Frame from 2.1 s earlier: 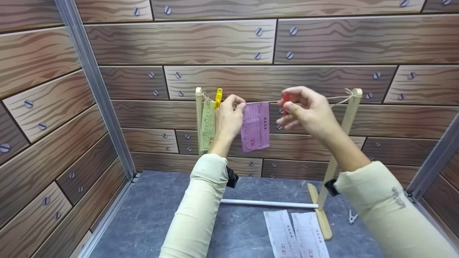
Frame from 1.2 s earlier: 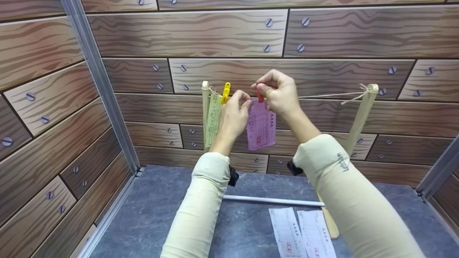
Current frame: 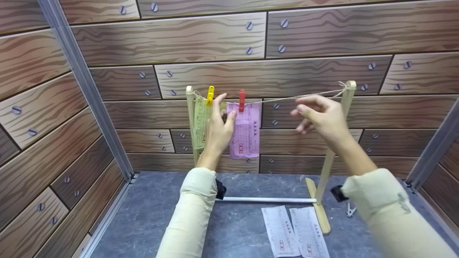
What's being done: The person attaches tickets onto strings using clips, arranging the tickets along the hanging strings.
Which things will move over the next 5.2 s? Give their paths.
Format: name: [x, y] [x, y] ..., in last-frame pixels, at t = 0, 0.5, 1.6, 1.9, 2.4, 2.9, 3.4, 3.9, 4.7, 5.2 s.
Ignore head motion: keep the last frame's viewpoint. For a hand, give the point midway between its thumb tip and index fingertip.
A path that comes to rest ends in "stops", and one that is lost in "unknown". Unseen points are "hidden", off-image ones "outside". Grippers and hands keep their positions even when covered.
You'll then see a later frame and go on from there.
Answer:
gray clip: [350, 210] [350, 210] [350, 210] [350, 210] [350, 209] [356, 220] [359, 220] [359, 218] [350, 202] [348, 198]
left hand: [237, 108] [243, 135] [251, 184] [261, 201] [272, 215] [269, 216] [267, 214] [270, 212] [270, 203] [271, 200]
right hand: [300, 109] [339, 129] [356, 188] [359, 204] [351, 213] [356, 216] [361, 214] [360, 213] [347, 200] [344, 196]

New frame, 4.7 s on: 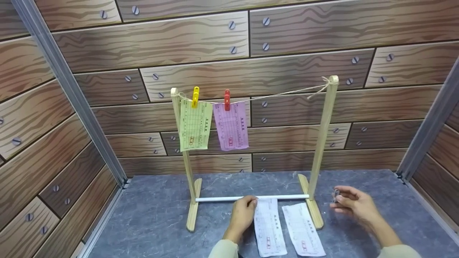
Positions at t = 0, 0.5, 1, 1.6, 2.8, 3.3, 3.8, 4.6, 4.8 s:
white ticket: [269, 226] [268, 222] [267, 215] [265, 205] [267, 186] [269, 175] [273, 147] [274, 123] [274, 123]
gray clip: [336, 196] [333, 192] [330, 185] [321, 176] [313, 160] [311, 150] [311, 141] [316, 130] [315, 126]
left hand: [263, 201] [263, 198] [264, 191] [264, 183] [264, 164] [266, 153] [269, 128] [265, 102] [266, 104]
right hand: [337, 194] [334, 190] [330, 184] [323, 176] [315, 159] [313, 150] [314, 141] [318, 130] [317, 125]

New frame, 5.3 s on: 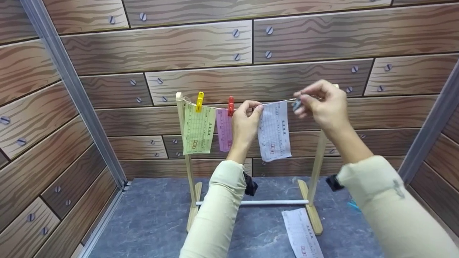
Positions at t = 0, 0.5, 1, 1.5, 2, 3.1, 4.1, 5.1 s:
white ticket: [274, 131] [272, 134] [271, 135] [283, 133] [285, 129] stops
gray clip: [297, 105] [269, 104] [267, 105] [271, 102] stops
blue clip: [354, 206] [354, 206] [354, 206] [354, 206] [354, 206] [358, 205] hidden [388, 221]
left hand: [268, 111] [267, 111] [267, 115] [267, 117] [262, 119] [274, 192] [288, 220] [286, 218]
right hand: [304, 101] [274, 100] [278, 102] [336, 105] [369, 143] [360, 206] unknown

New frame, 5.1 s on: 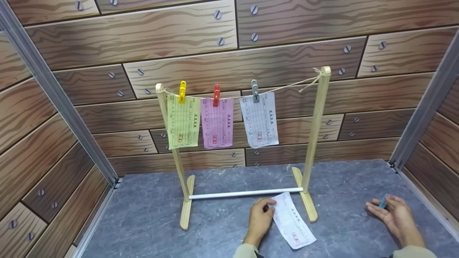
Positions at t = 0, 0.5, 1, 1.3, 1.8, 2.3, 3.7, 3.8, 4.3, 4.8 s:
white ticket: [293, 221] [292, 222] [288, 215] [284, 208] [289, 184] [290, 157] [289, 116] [292, 116] [306, 117] [306, 116]
blue clip: [382, 204] [378, 208] [359, 194] [356, 177] [355, 161] [352, 149] [337, 109] [337, 108] [338, 103] [331, 92]
left hand: [280, 206] [278, 205] [279, 195] [279, 187] [283, 163] [283, 137] [280, 96] [281, 93] [288, 88] [293, 94]
right hand: [386, 196] [378, 196] [361, 183] [361, 168] [357, 153] [355, 143] [342, 102] [341, 100] [342, 95] [337, 86]

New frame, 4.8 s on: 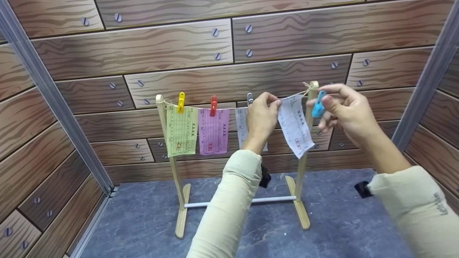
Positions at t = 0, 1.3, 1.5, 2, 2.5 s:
blue clip: [318, 105] [294, 98] stops
right hand: [324, 99] [295, 91] [294, 92] [300, 89] [317, 93]

